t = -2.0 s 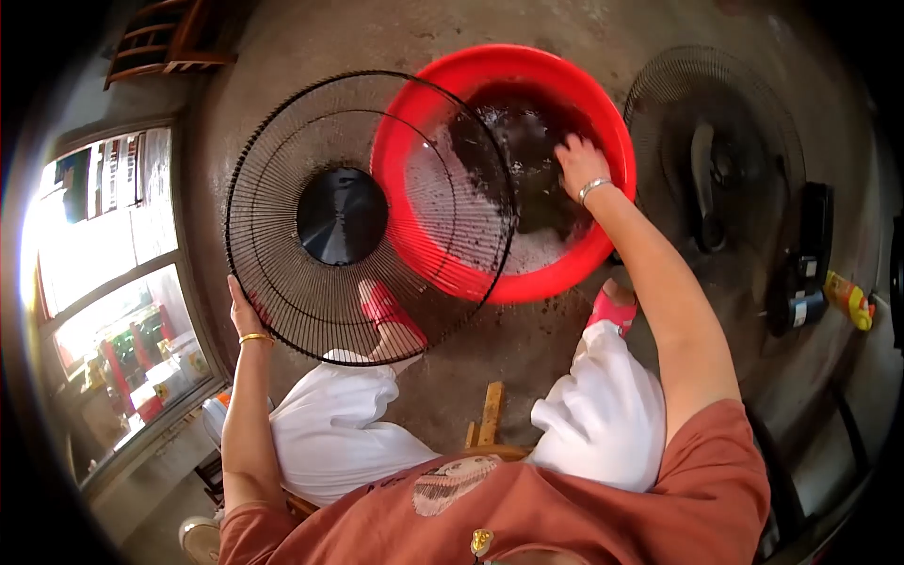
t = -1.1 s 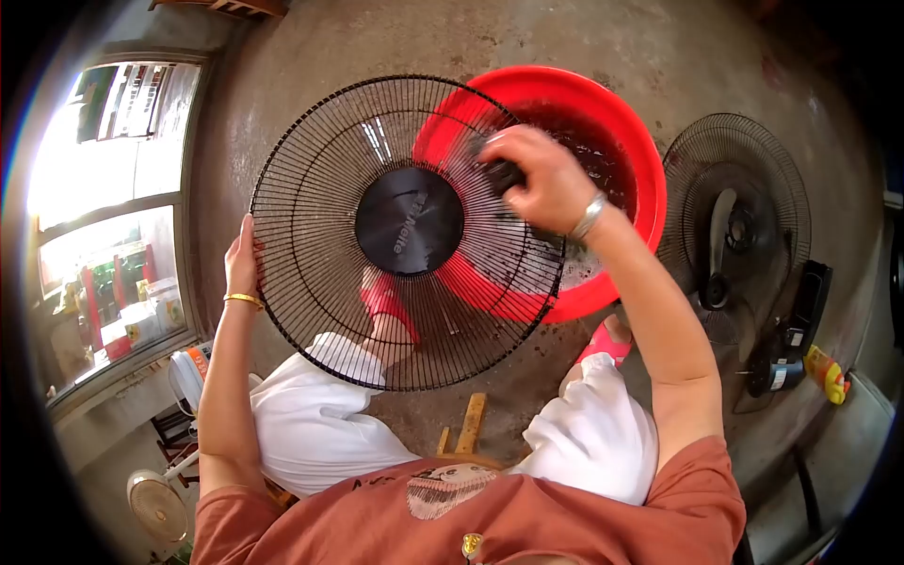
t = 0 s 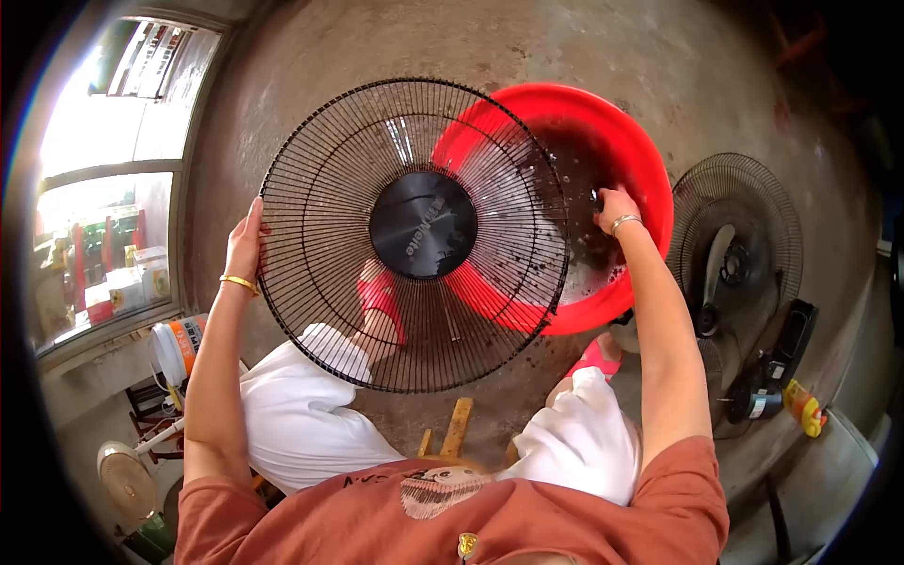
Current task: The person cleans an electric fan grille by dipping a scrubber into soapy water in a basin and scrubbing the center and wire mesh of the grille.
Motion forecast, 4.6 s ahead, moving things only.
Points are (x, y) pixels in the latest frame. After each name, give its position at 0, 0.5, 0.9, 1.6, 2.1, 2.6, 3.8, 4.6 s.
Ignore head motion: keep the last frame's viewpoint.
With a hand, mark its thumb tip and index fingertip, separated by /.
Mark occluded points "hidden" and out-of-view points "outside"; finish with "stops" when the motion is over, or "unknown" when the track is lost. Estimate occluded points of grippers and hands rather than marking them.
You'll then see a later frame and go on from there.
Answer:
black wire fan grille with round logo cap: (422, 226) (425, 225) (424, 225) (398, 234) (391, 241) (393, 238) (414, 226) (423, 216)
dark steel wool scrubber: (599, 201) (462, 196) (472, 187) (599, 182) (594, 200) (589, 204) (465, 134) (594, 140)
left hand: (258, 198)/(265, 230) (258, 196)/(266, 227) (259, 194)/(268, 225) (265, 216)/(280, 242) (275, 222)/(292, 243) (280, 218)/(295, 244) (276, 198)/(291, 223) (271, 190)/(293, 199)
right hand: (597, 217)/(600, 196) (484, 208)/(463, 178) (485, 200)/(475, 175) (600, 190)/(597, 170) (597, 204)/(589, 187) (602, 214)/(594, 195) (474, 145)/(467, 132) (592, 140)/(595, 142)

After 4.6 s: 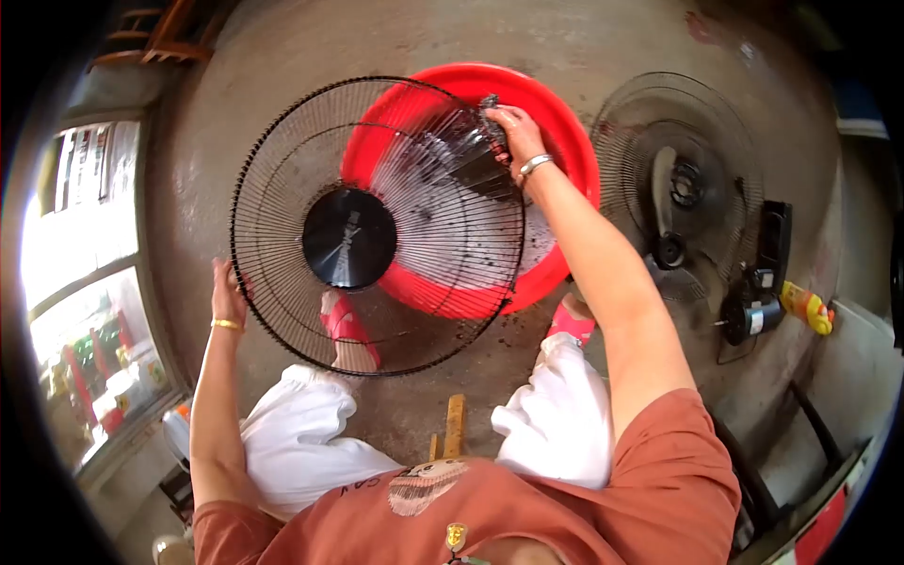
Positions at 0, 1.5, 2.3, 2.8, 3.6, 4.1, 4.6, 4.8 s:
black wire fan grille with round logo cap: (350, 237) (318, 237) (350, 252) (349, 255) (351, 236) (353, 237) (357, 248) (359, 249)
dark steel wool scrubber: (490, 110) (526, 155) (427, 182) (452, 176) (417, 234) (397, 236) (402, 273) (408, 207)
left hand: (215, 258)/(238, 259) (204, 263)/(217, 272) (208, 256)/(219, 263) (211, 260)/(222, 267) stops
right hand: (487, 111)/(493, 111) (524, 167)/(531, 146) (416, 197)/(413, 174) (447, 179)/(443, 166) (424, 237)/(423, 231) (409, 240)/(410, 237) (402, 276)/(399, 267) (406, 212)/(401, 206)

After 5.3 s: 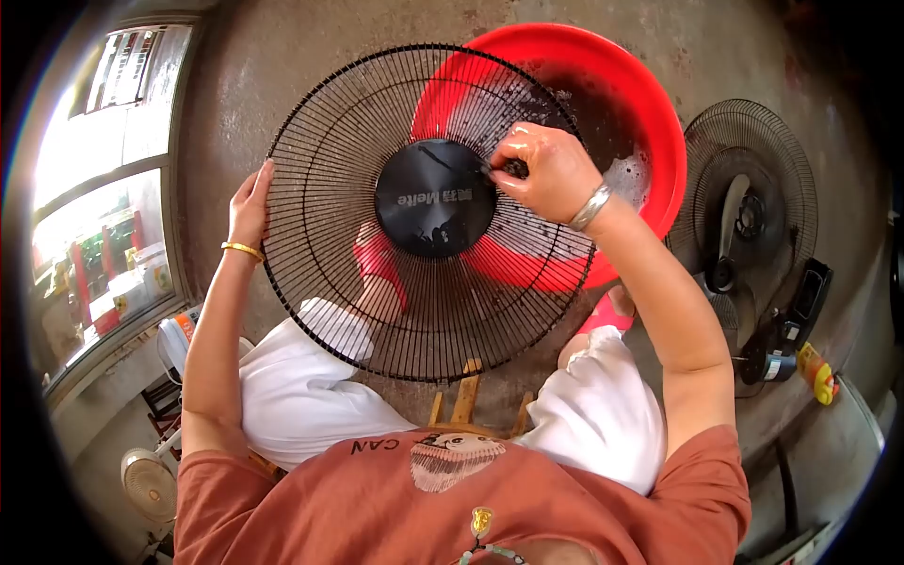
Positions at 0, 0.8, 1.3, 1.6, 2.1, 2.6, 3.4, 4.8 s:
black wire fan grille with round logo cap: (435, 199) (437, 178) (434, 174) (434, 167) (438, 168) (437, 169) (435, 181) (441, 183)
dark steel wool scrubber: (510, 168) (608, 143) (514, 182) (546, 153) (505, 132) (499, 141) (601, 119) (572, 104)
left hand: (270, 162)/(279, 172) (261, 148)/(269, 159) (256, 153)/(262, 163) (253, 151)/(260, 161) (253, 147)/(261, 160) stops
right hand: (501, 175)/(506, 170) (608, 160)/(607, 148) (515, 180)/(519, 173) (538, 156)/(543, 150) (502, 133)/(502, 125) (499, 142)/(501, 136) (592, 121)/(595, 109) (567, 100)/(570, 98)

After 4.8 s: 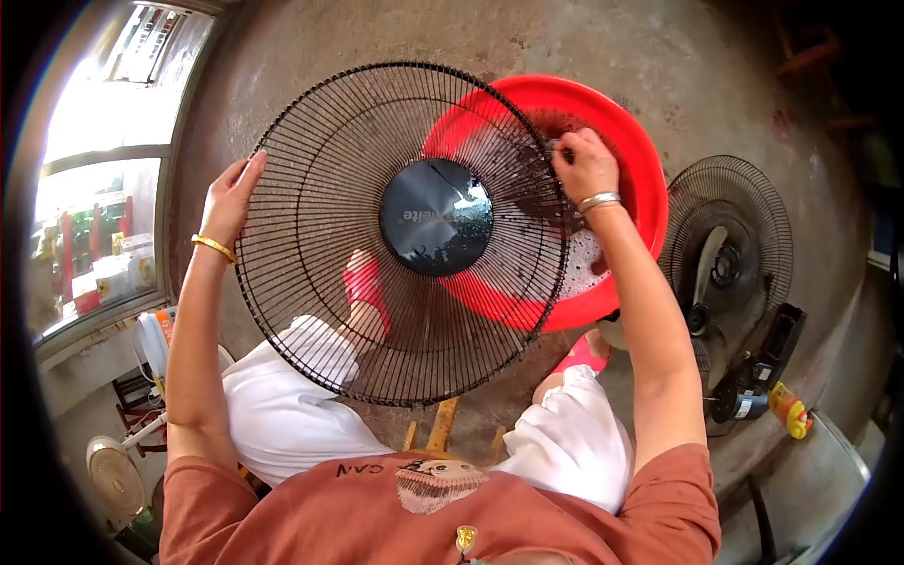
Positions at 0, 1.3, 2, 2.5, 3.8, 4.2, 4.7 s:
black wire fan grille with round logo cap: (434, 218) (427, 225) (428, 221) (426, 227) (438, 249) stops
dark steel wool scrubber: (564, 153) (501, 196) (537, 176) (504, 201) (533, 163) (529, 169) (555, 165)
left hand: (264, 154)/(259, 168) (261, 159)/(264, 174) (263, 158)/(264, 169) (269, 158)/(270, 172) (282, 167)/(281, 181) stops
right hand: (559, 149)/(562, 147) (504, 191)/(506, 188) (528, 175)/(532, 175) (499, 207)/(497, 203) (530, 163)/(530, 160) (528, 172)/(528, 167) (556, 161)/(556, 161)

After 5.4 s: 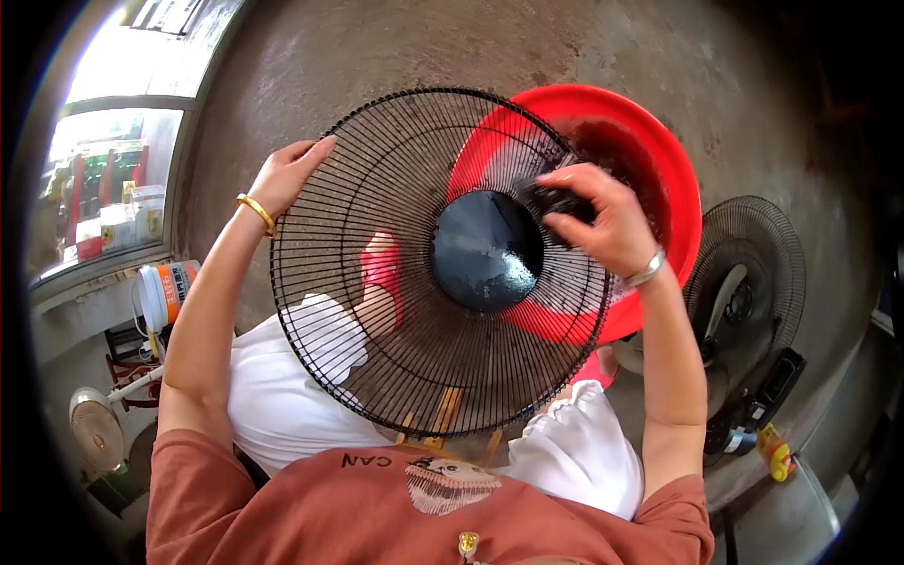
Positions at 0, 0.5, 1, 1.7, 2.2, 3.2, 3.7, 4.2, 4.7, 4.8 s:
dark steel wool scrubber: (558, 202) (547, 221) (555, 241) (610, 247) (555, 256) (554, 276) (568, 295) (581, 303) (608, 217) (609, 223)
left hand: (331, 139)/(327, 158) (334, 138)/(329, 154) (338, 140)/(331, 157) (333, 139)/(325, 153) (329, 136)/(322, 149) (328, 136)/(322, 146) (327, 137)/(323, 152) (324, 136)/(321, 149) (302, 137)/(305, 143) (299, 148)/(304, 140)
right hand: (559, 217)/(549, 186) (542, 210)/(535, 205) (562, 244)/(557, 225) (611, 250)/(613, 250) (568, 261)/(568, 265) (569, 282)/(569, 285) (568, 296)/(571, 293) (578, 307)/(581, 304) (599, 219)/(599, 223) (602, 223)/(599, 229)

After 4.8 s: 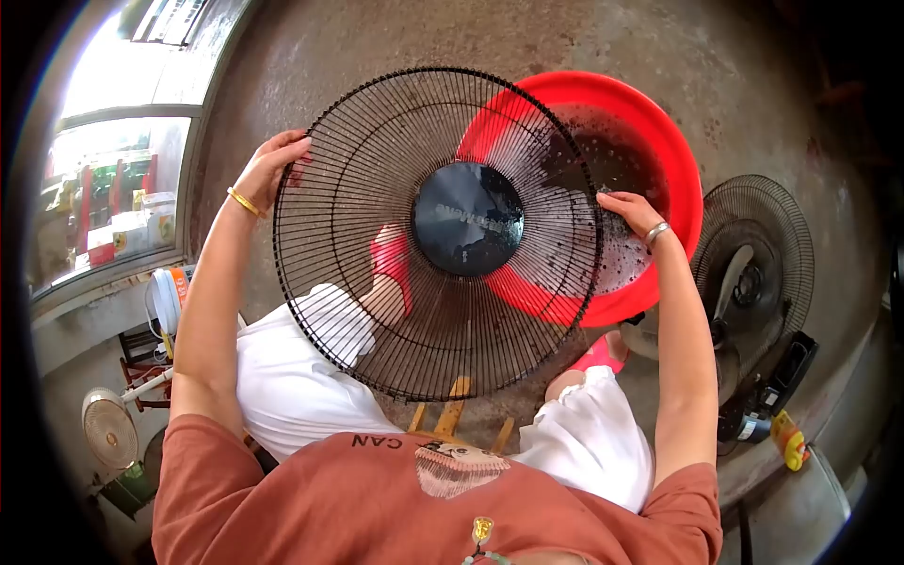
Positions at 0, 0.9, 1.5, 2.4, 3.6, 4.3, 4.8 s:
black wire fan grille with round logo cap: (466, 220) (474, 192) (466, 173) (477, 182) (475, 220) stops
dark steel wool scrubber: (606, 196) (623, 239) (633, 170) (546, 153) (531, 182) (559, 127) (633, 172)
left hand: (304, 135)/(309, 130) (262, 192)/(289, 194) (202, 190)/(267, 189) (281, 157)/(289, 189) (298, 156)/(303, 186) stops
right hand: (598, 196)/(597, 204) (621, 212)/(611, 217) (623, 176)/(636, 160) (538, 150)/(538, 140) (524, 176)/(523, 167) (558, 126)/(560, 124) (633, 175)/(629, 162)

